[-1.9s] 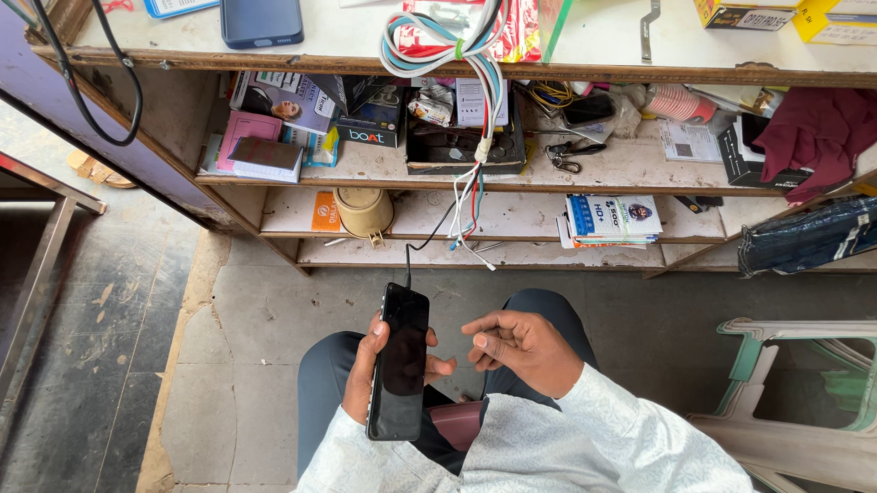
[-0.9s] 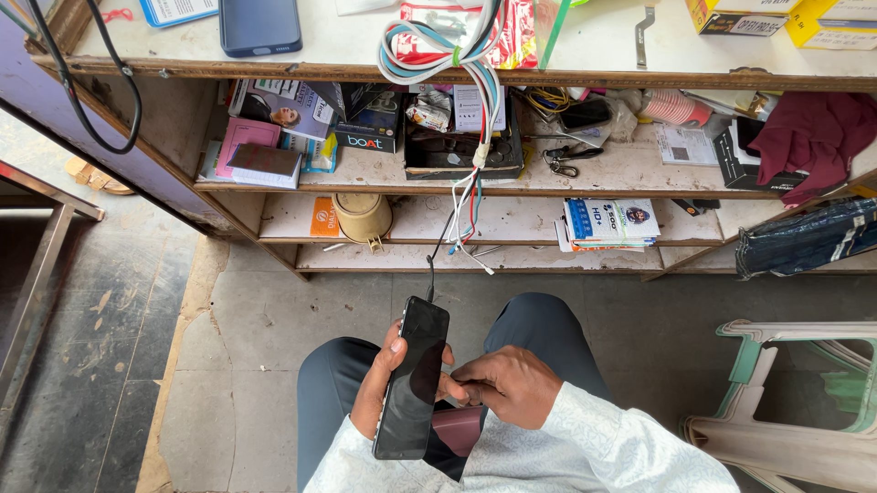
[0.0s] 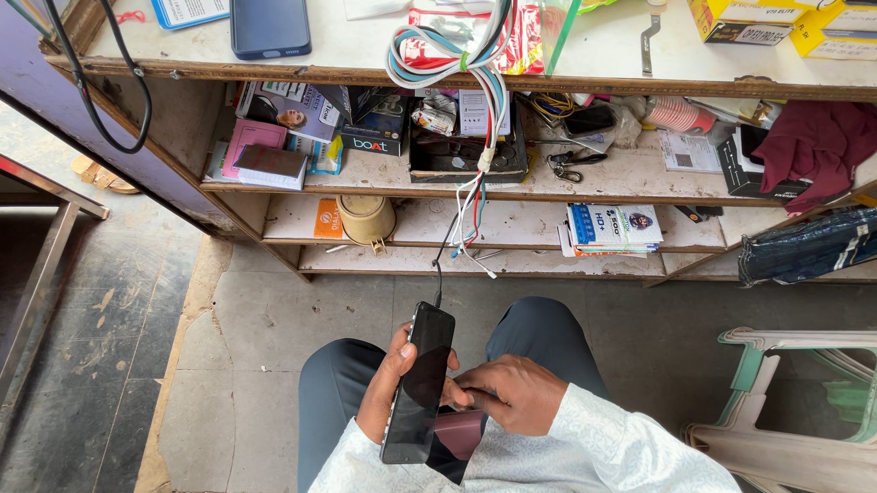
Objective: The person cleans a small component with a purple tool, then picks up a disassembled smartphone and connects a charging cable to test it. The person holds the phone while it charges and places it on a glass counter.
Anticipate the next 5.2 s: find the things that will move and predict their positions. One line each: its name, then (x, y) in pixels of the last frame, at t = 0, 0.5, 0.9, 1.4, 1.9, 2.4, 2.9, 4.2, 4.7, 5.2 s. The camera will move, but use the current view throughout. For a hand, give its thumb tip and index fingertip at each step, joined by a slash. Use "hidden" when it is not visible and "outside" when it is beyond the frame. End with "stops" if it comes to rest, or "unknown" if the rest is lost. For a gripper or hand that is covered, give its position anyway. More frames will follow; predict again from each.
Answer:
left hand: (402, 341)/(430, 324) (412, 344)/(438, 327) (411, 347)/(438, 332) (412, 349)/(438, 332) (404, 343)/(435, 328) (410, 346)/(438, 335) (414, 346)/(441, 331) stops

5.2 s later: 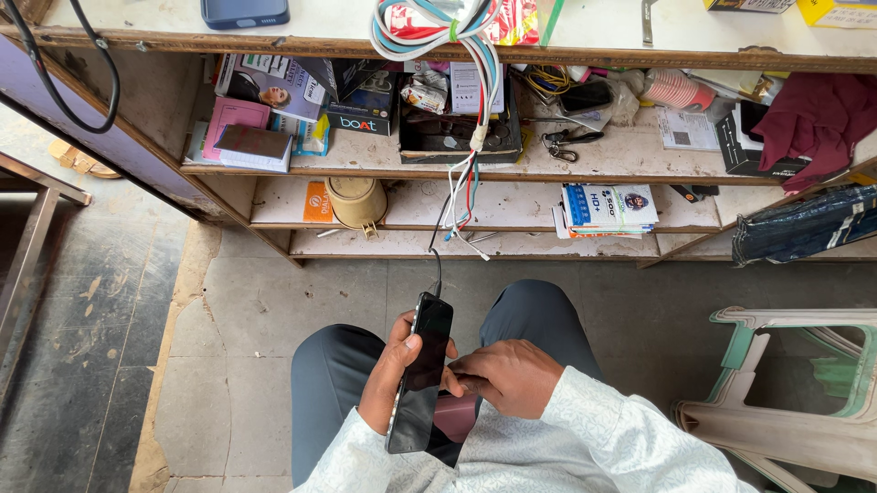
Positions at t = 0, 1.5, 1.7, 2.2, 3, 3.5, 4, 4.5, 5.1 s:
right hand: (466, 386)/(453, 383) (478, 388)/(460, 389) (473, 393)/(463, 391) (475, 390)/(457, 390) (470, 394)/(462, 395) (470, 397)/(467, 396) (468, 393)/(464, 395) (465, 392)/(459, 388) (477, 390)/(461, 387)

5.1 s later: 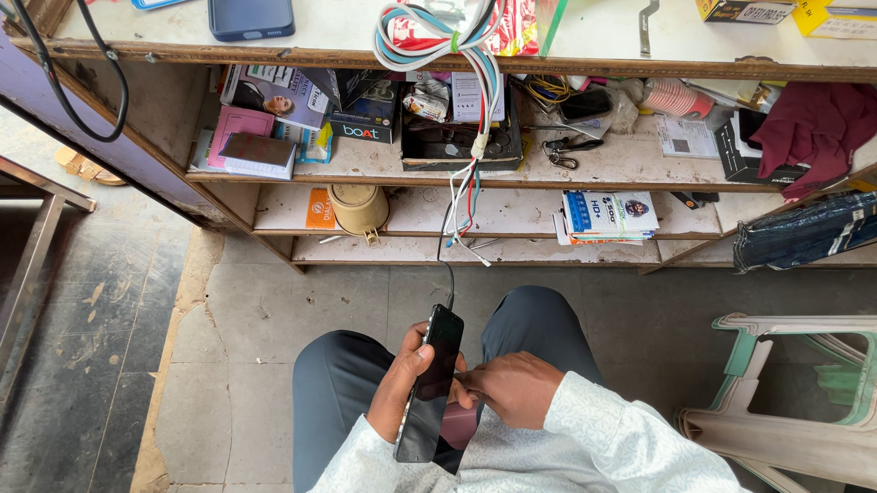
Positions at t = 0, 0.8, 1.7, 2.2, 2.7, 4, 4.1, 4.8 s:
disassembled smartphone: (429, 383) (445, 378) (450, 381) (449, 377) (439, 372) (448, 390) (449, 391) (441, 386)
black charging cable: (438, 256) (462, 263) (468, 273) (468, 272) (462, 268) hidden hidden hidden
white charging cable: (456, 229) (456, 229) (456, 229) (456, 229) (456, 229) (462, 219) (464, 218) (498, 229)
left hand: (425, 345)/(446, 332) (457, 412)/(455, 338) (458, 422)/(467, 348) (456, 420)/(464, 346) (446, 415)/(455, 342) (446, 436)/(468, 361) (449, 437)/(468, 360) (438, 431)/(455, 358)
right hand: (477, 398)/(461, 395) (487, 350)/(478, 335) (499, 370)/(497, 356) (500, 360)/(496, 347) (499, 347)/(497, 331) (461, 243)/(468, 229) (470, 243)/(468, 229) (520, 239)/(526, 249)

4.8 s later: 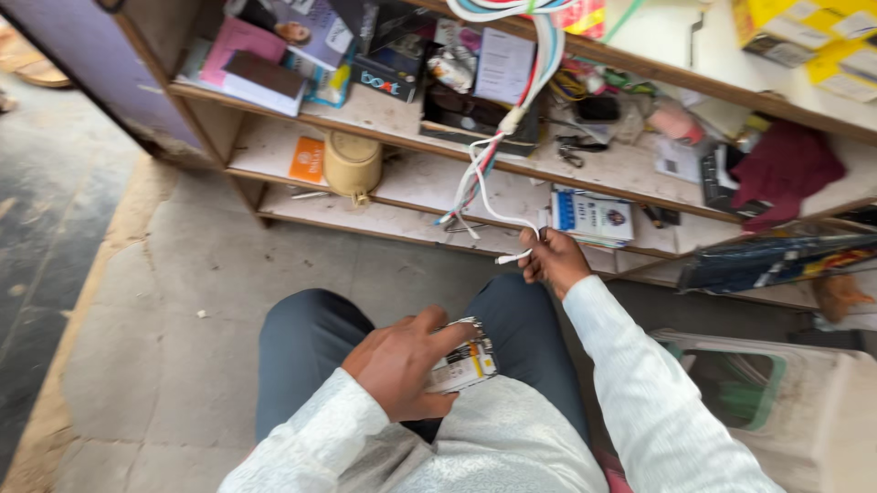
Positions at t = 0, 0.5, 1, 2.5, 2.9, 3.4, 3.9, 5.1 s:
disassembled smartphone: (452, 360) (461, 341) (473, 343) (468, 346) (473, 340) (424, 328) (414, 326) (457, 326)
white charging cable: (510, 222) (538, 258) (548, 259) (538, 265) (528, 257) (475, 242) (462, 244) (517, 237)
left hand: (442, 404)/(471, 335) (459, 387)/(477, 308) (468, 387)/(485, 313) (468, 392)/(482, 322) (480, 375)/(482, 306) (446, 352)/(429, 296) (430, 345)/(413, 295) (468, 354)/(463, 291)
right hand: (525, 236)/(527, 248) (542, 312)/(531, 304) (540, 317)/(531, 314) (520, 333)/(512, 327) (525, 319)/(511, 307) (508, 331)/(500, 315) (508, 339)/(502, 324) (514, 337)/(510, 326)

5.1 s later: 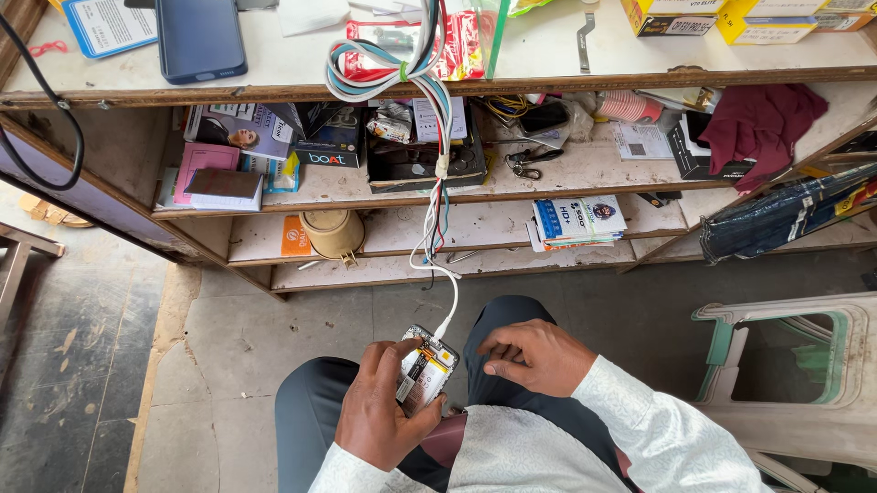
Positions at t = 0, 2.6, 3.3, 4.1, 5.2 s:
disassembled smartphone: (418, 377) (468, 371) (401, 377) (386, 376) (392, 374)
white charging cable: (449, 275) (451, 296) (443, 277) (424, 273) (431, 274)
left hand: (436, 402)/(416, 341) (484, 403)/(471, 340) (417, 413)/(406, 344) (403, 412)/(388, 344) (405, 410)/(394, 341)
right hand: (489, 369)/(486, 358) (471, 329)/(474, 314) (460, 355)/(460, 344) (445, 356)/(449, 345) (449, 357)/(451, 347)

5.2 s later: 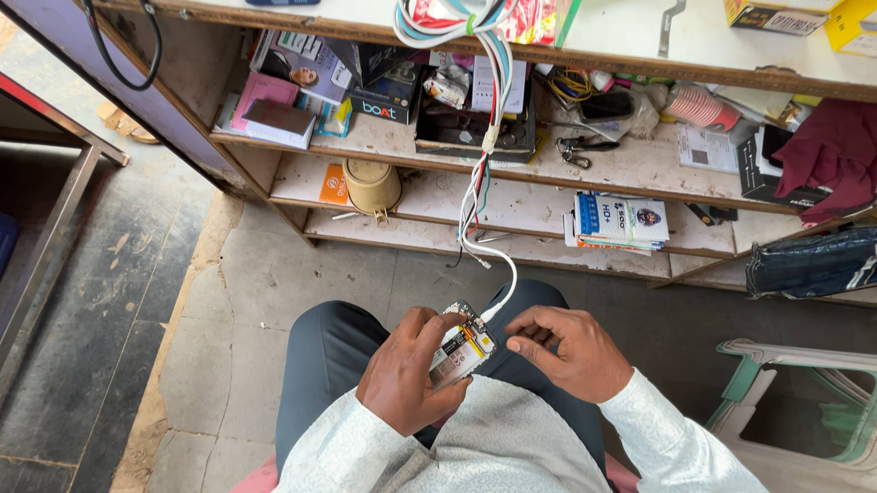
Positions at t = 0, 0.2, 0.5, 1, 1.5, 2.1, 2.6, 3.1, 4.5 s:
disassembled smartphone: (452, 351) (453, 351) (454, 354) (454, 356) (454, 355) (456, 356) (456, 354) (457, 356) (381, 240)
white charging cable: (504, 257) (504, 258) (504, 259) (505, 260) (504, 260) (506, 261) (506, 260) (509, 262) (499, 231)
left hand: (461, 389)/(458, 319) (461, 390)/(456, 320) (463, 391)/(456, 322) (463, 392)/(457, 323) (464, 392)/(457, 323) (464, 392)/(459, 323) (464, 392)/(458, 322) (466, 393)/(461, 323) (376, 288)/(440, 230)
right hand: (511, 344)/(513, 334) (510, 346)/(511, 335) (511, 346)/(513, 335) (508, 346)/(509, 337) (509, 345)/(510, 337) (511, 347)/(513, 338) (513, 344)/(514, 333) (513, 344)/(514, 336) (525, 319)/(526, 308)

